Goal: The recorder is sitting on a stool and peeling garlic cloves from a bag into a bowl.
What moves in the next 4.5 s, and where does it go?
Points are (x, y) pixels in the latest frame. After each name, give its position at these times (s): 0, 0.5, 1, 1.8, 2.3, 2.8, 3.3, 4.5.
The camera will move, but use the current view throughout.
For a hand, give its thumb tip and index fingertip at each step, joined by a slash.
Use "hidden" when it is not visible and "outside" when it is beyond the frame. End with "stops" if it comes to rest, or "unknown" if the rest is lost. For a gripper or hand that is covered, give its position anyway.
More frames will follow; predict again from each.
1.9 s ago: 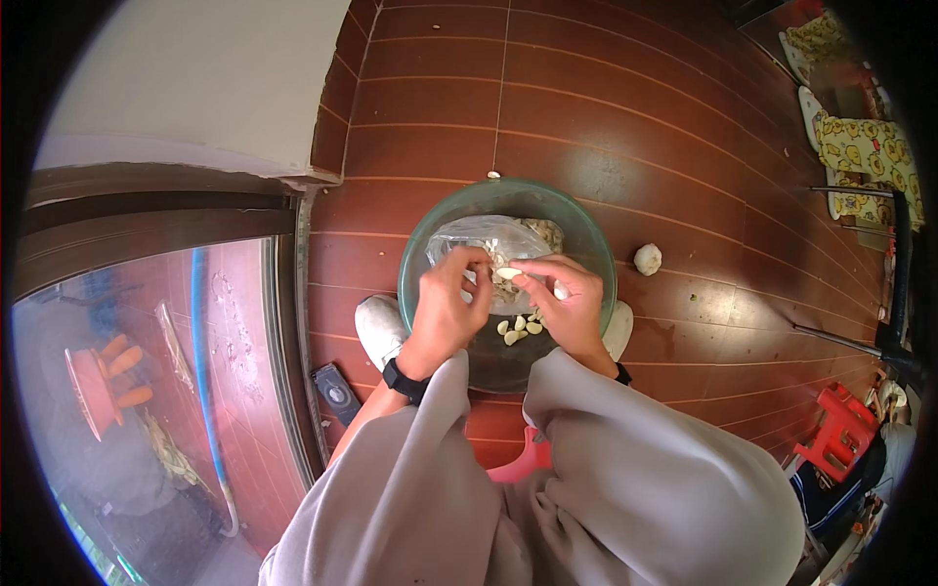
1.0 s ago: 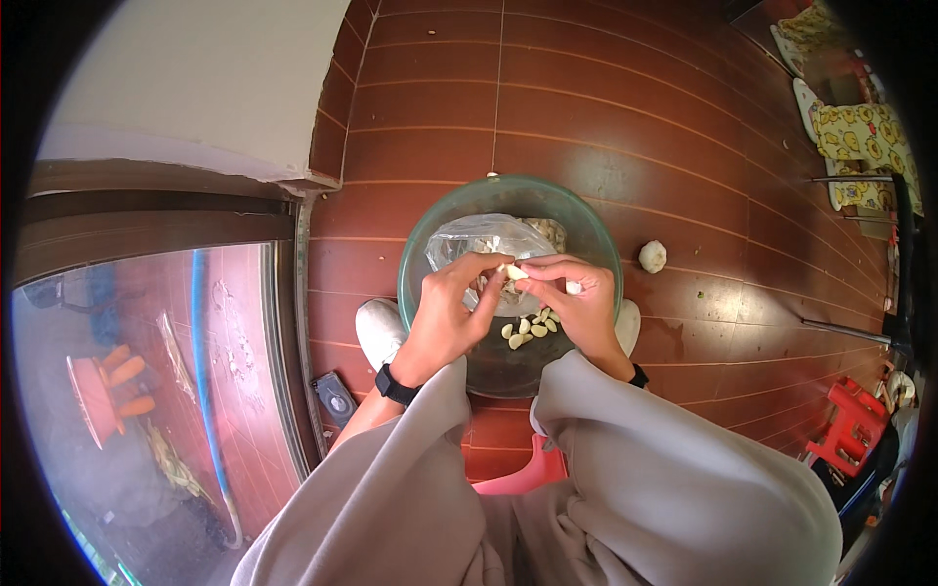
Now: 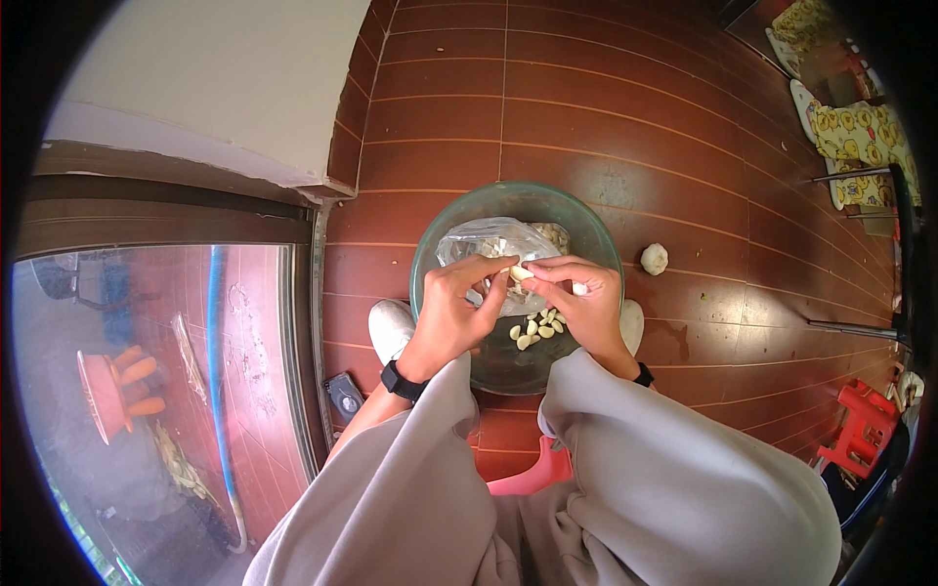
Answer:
left hand: (502, 275)/(512, 259) (518, 273)/(508, 262) (514, 270)/(508, 264) (512, 267)/(504, 261) (512, 270)/(504, 264) (504, 261)/(502, 249) (514, 270)/(516, 254) (523, 282)/(525, 271)

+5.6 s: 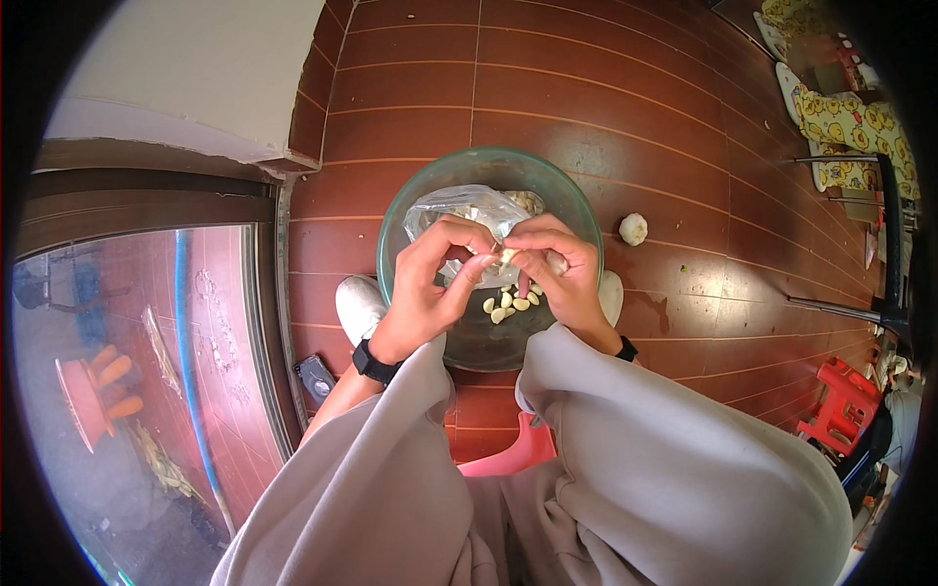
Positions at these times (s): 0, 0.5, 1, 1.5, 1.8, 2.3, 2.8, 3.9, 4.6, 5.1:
left hand: (491, 259)/(491, 243) (483, 252)/(487, 239) (480, 250)/(474, 235) (489, 250)/(497, 232) (483, 251)/(490, 238) (476, 243)/(480, 229) (483, 250)/(485, 234) (481, 247)/(481, 234) (483, 254)/(482, 235) (482, 258)/(476, 239)

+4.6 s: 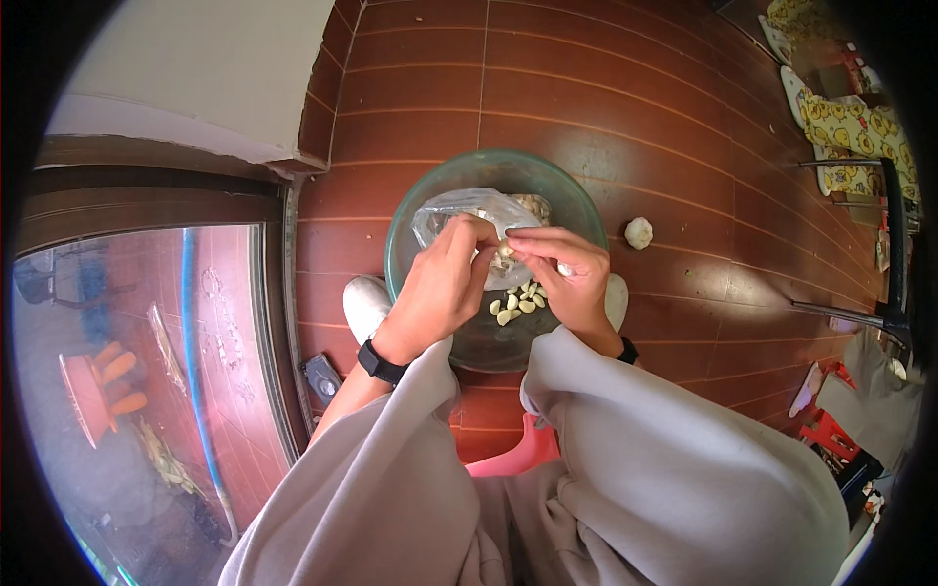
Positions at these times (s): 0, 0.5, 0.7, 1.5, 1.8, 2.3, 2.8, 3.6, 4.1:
pale garlic clove: (506, 251) (501, 252) (500, 251) (502, 252) (504, 245) (511, 235) (516, 246) (515, 248) (524, 307)
right hand: (522, 251)/(512, 241) (518, 255)/(507, 245) (517, 256)/(508, 244) (506, 271)/(507, 245) (506, 260)/(510, 239) (523, 243)/(509, 223) (526, 243)/(513, 234) (519, 253)/(506, 247) (532, 308)/(536, 299)

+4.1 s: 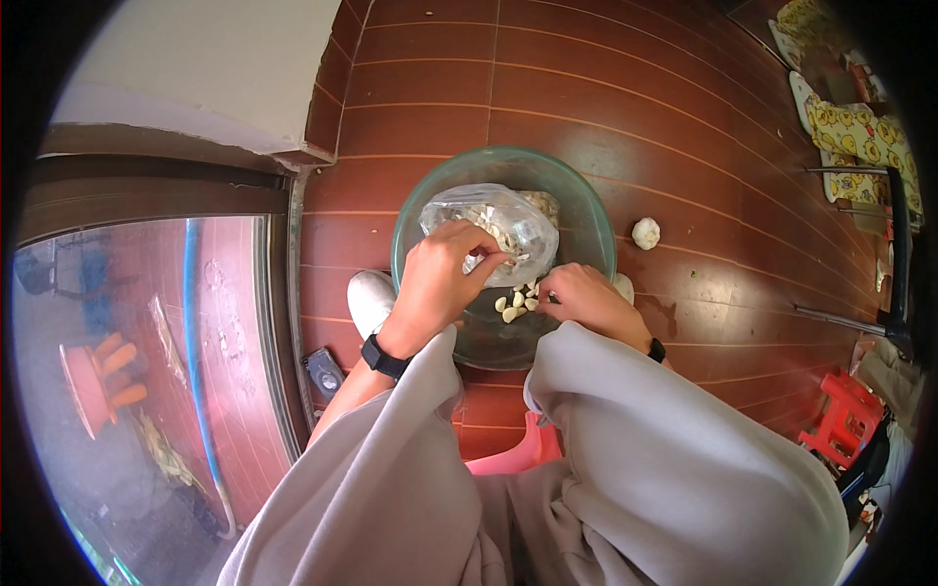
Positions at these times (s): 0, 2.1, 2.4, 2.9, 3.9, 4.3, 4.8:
left hand: (499, 255)/(495, 248) (490, 243)/(499, 225) (510, 256)/(515, 240) (507, 254)/(512, 241) (507, 241)/(511, 225) (513, 240)/(513, 236) (503, 232)/(505, 227)
right hand: (538, 307)/(543, 297) (529, 246)/(523, 233) (529, 240)/(519, 235) (525, 240)/(515, 238) (526, 227)/(511, 223) (521, 236)/(511, 212) (524, 235)/(506, 216)

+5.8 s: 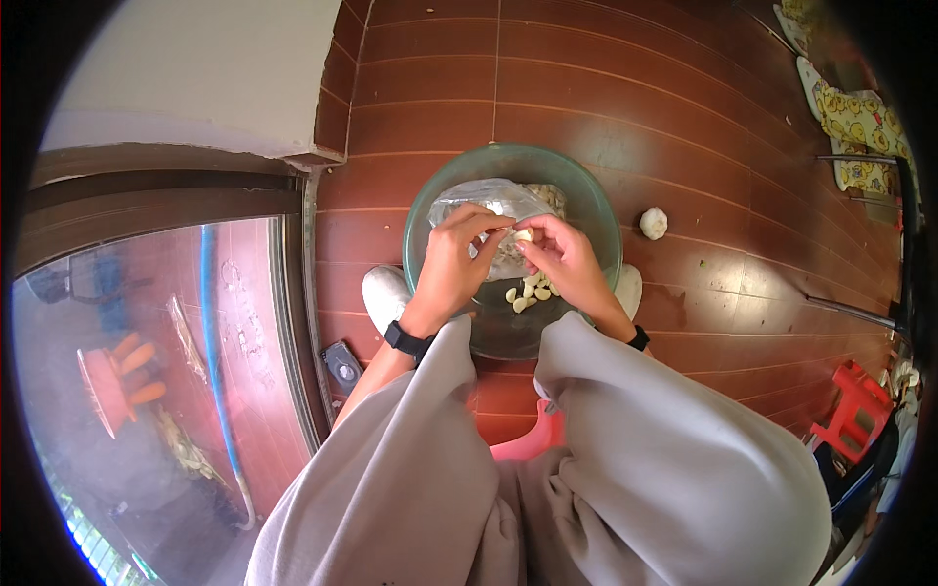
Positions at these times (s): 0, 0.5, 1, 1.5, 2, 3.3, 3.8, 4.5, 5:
left hand: (499, 232)/(511, 220) (509, 244)/(514, 233) (506, 237)/(509, 229) (490, 231)/(495, 221) (501, 238)/(503, 232) (497, 241)/(494, 234) (503, 236)/(511, 225) (508, 243)/(515, 232) (508, 247)/(512, 234)

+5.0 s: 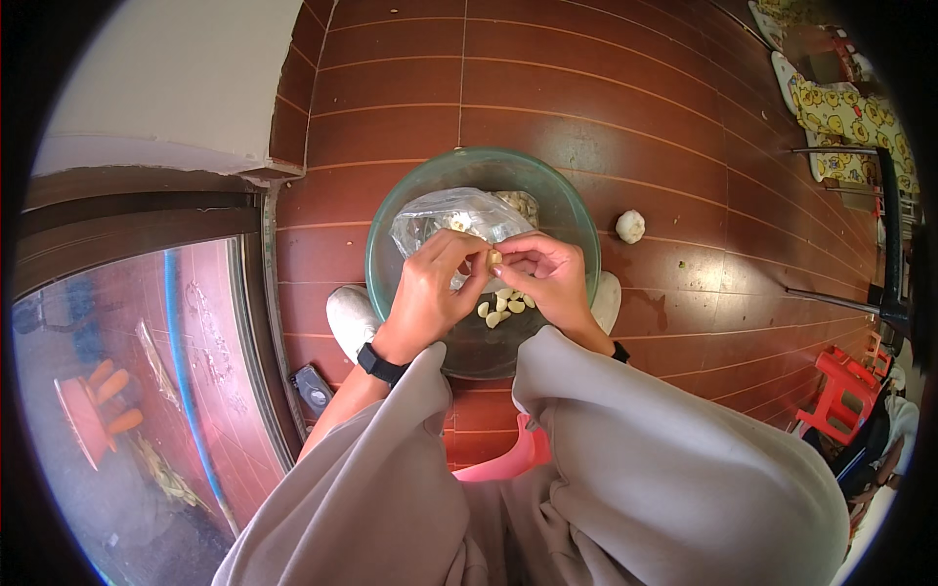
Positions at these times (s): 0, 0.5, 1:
left hand: (481, 260)/(485, 246) (464, 251)/(462, 251) (482, 254)/(489, 238)
right hand: (498, 269)/(497, 246) (512, 252)/(511, 228) (504, 262)/(503, 235)

